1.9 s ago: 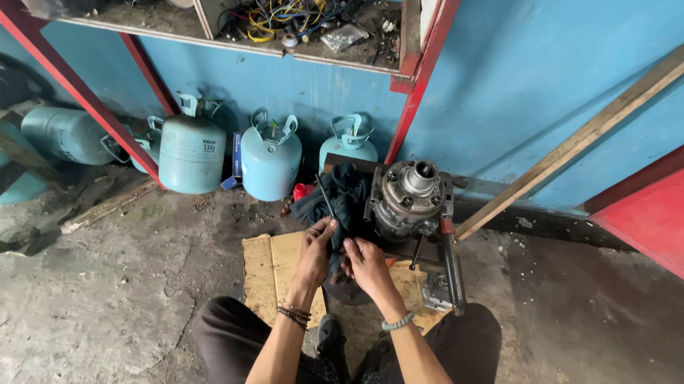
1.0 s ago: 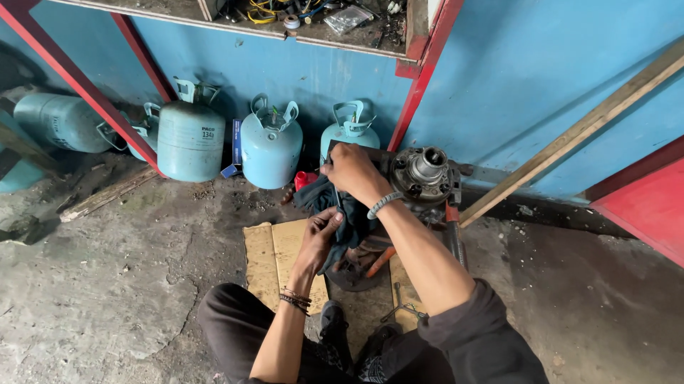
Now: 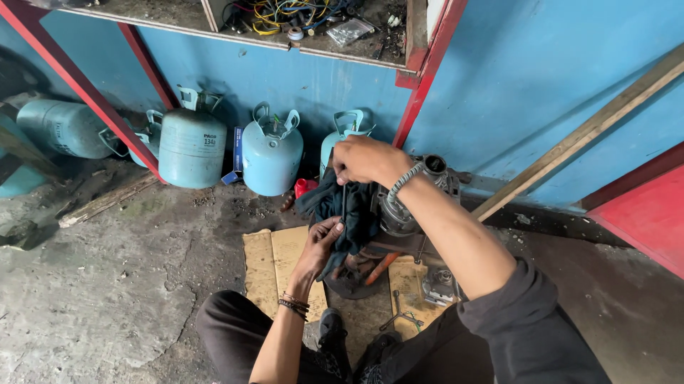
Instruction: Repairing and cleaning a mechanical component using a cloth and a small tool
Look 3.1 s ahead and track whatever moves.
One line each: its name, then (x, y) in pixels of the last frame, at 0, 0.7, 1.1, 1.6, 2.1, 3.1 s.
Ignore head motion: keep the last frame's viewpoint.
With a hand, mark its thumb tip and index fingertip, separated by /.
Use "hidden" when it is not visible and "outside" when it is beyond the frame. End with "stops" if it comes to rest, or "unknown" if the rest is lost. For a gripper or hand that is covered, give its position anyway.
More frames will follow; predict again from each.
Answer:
long dark steel bolt: (344, 198) (338, 194) (330, 192) (328, 204) (285, 262) (285, 262)
left hand: (345, 222)/(354, 225) (344, 222)/(353, 221) (341, 217)/(352, 219) (338, 215)/(348, 218) (349, 231)/(355, 225) (222, 261)/(227, 264)
right hand: (339, 180)/(343, 177) (328, 158)/(357, 161) (353, 231)/(348, 230) (348, 230)/(349, 227) (338, 225)/(341, 218) (321, 228)/(321, 224)

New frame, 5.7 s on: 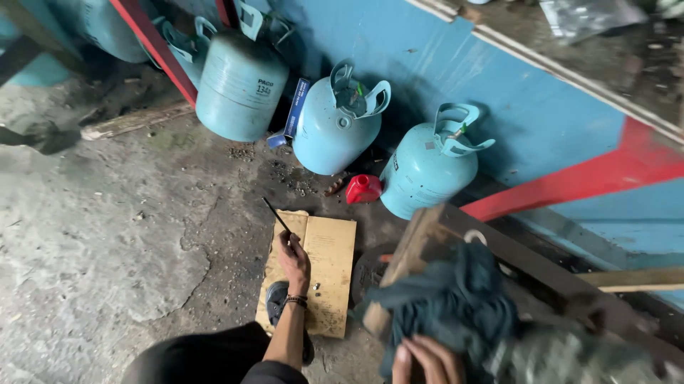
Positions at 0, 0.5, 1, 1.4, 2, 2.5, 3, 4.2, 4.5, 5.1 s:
long dark steel bolt: (279, 219) (350, 333) outside (483, 377) (456, 356) (458, 356) (454, 367) outside outside outside
dark teal cloth rag: (451, 304) (451, 304) (451, 304) (454, 308) (460, 299) (456, 302) (462, 310) (480, 331) (489, 335) (489, 343)
left hand: (291, 236)/(294, 235) (348, 326)/(351, 310) (401, 372)/(404, 352) (420, 331)/(415, 295) (432, 298)/(431, 275) (424, 279)/(440, 269) (425, 279)/(440, 274) (413, 272)/(428, 274) (410, 269)/(422, 272) (401, 271)/(415, 271)
right hand: (395, 355)/(402, 341) (360, 367)/(379, 294) outside/(386, 357) (455, 377)/(442, 367) (434, 355)/(420, 346) (435, 340)/(422, 343) (451, 339)/(428, 343) (440, 347)/(422, 350) (437, 358)/(431, 351) (430, 363)/(427, 347)

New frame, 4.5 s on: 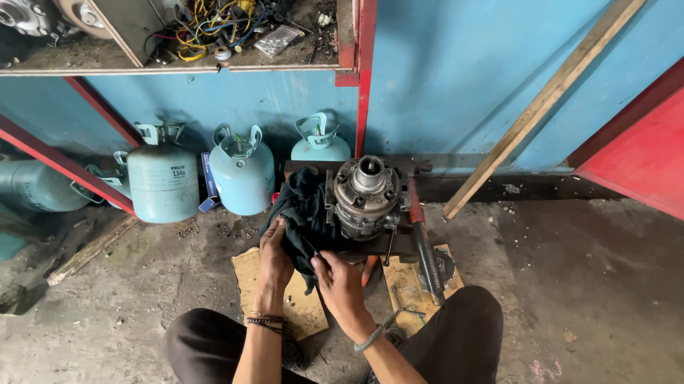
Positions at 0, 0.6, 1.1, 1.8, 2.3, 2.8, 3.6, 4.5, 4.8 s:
long dark steel bolt: (310, 246) (307, 249) (320, 261) (396, 147) (408, 147) (415, 163) (443, 167) (433, 164) (423, 165)
dark teal cloth rag: (302, 217) (301, 220) (304, 221) (305, 224) (303, 219) (286, 215) stops
left hand: (282, 219)/(290, 218) (279, 224)/(287, 220) (279, 225)/(289, 214) (281, 221)/(287, 215) (288, 223)/(293, 217) (320, 216)/(304, 228) (337, 197)/(341, 180) (326, 170)/(349, 168) (326, 172)/(349, 169)
right hand: (316, 260)/(314, 260) (314, 266)/(312, 259) (338, 280)/(334, 290) (391, 180)/(412, 190) (396, 177)/(412, 192) (441, 183)/(434, 189) (464, 170)/(453, 166) (457, 160)/(449, 159) (446, 152)/(440, 156)

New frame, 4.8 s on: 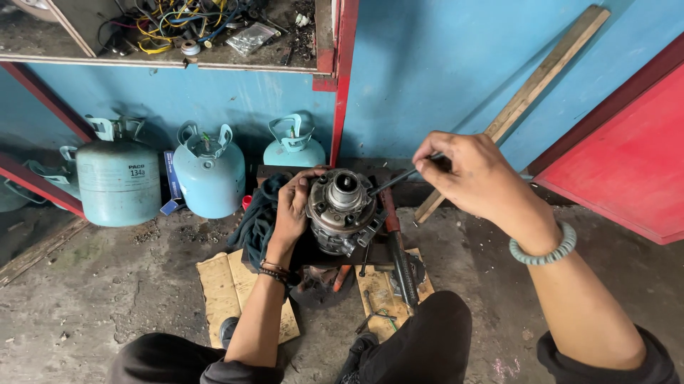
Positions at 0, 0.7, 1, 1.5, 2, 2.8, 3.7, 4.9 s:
long dark steel bolt: (403, 176) (378, 174) (374, 181) (368, 190) (368, 194) hidden hidden hidden
long dark steel bolt: (366, 259) (366, 259) (366, 259) (366, 259) (366, 259) (364, 259) (369, 294) (250, 229)
left hand: (303, 177)/(326, 175) (302, 178)/(326, 174) (301, 178)/(325, 174) (299, 179)/(324, 174) (301, 179)/(324, 175) (264, 226)/(257, 238) (281, 270)/(254, 246) (263, 252)/(273, 241)
right hand: (426, 164)/(420, 167) (390, 157)/(392, 163) (383, 182)/(365, 158) (374, 190)/(368, 175) (371, 196)/(372, 193) (352, 270)/(373, 276) (366, 313)/(355, 309) (276, 266)/(277, 269)

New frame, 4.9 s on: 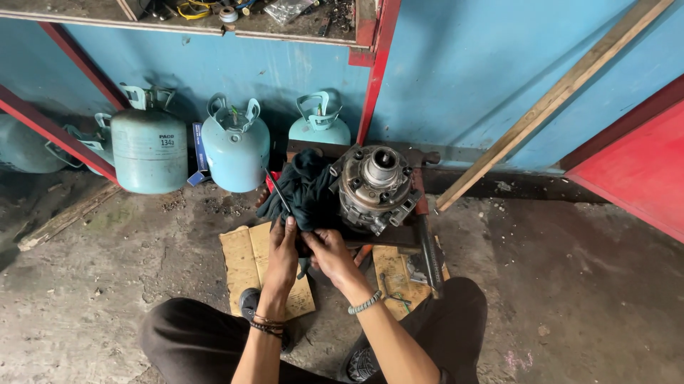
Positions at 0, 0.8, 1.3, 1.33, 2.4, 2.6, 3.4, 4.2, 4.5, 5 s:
long dark steel bolt: (280, 195) (312, 248) (311, 254) (311, 253) (308, 244) (308, 247) (334, 259) (319, 302) (329, 278) (304, 268)
left hand: (292, 219)/(301, 210) (287, 213)/(303, 207) (281, 213)/(297, 209) (281, 213)/(296, 210) (278, 212)/(290, 206) (275, 214)/(290, 208) (289, 220)/(268, 195) (209, 229)/(220, 218) (289, 270)/(296, 287) (313, 274)/(326, 299)
right hand: (303, 233)/(302, 237) (319, 267)/(315, 271) (330, 272)/(329, 275) (329, 273)/(329, 276) (319, 257)/(327, 244) (317, 258)/(317, 274) (357, 290)/(356, 298) (341, 335)/(343, 348) (354, 308)/(348, 325) (335, 311)/(332, 330)

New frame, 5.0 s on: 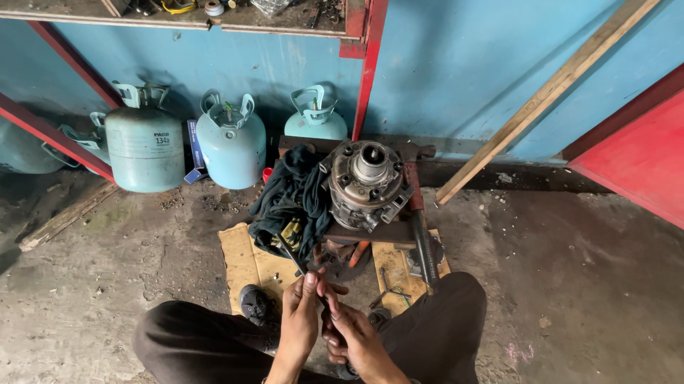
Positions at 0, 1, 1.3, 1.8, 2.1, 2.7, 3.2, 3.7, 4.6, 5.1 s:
long dark steel bolt: (299, 267) (298, 275) (308, 295) (337, 271) (319, 282) (317, 290) (320, 294) (398, 261) (448, 256) (455, 201)
left hand: (308, 273)/(323, 298) (310, 283)/(316, 291) (220, 253)/(231, 256) (301, 287)/(295, 258) (332, 292)/(330, 294) (333, 302)/(336, 303) (329, 305)/(327, 307) (321, 272)/(319, 261) (385, 220)/(329, 180) (361, 237)/(342, 159)
right hand: (333, 309)/(330, 328) (334, 308)/(335, 304) (345, 316)/(344, 320) (365, 303)/(358, 320) (364, 310)/(354, 322) (359, 320)/(357, 333) (373, 303)/(378, 334) (413, 303)/(400, 312) (466, 299)/(452, 302) (499, 238)/(487, 234)

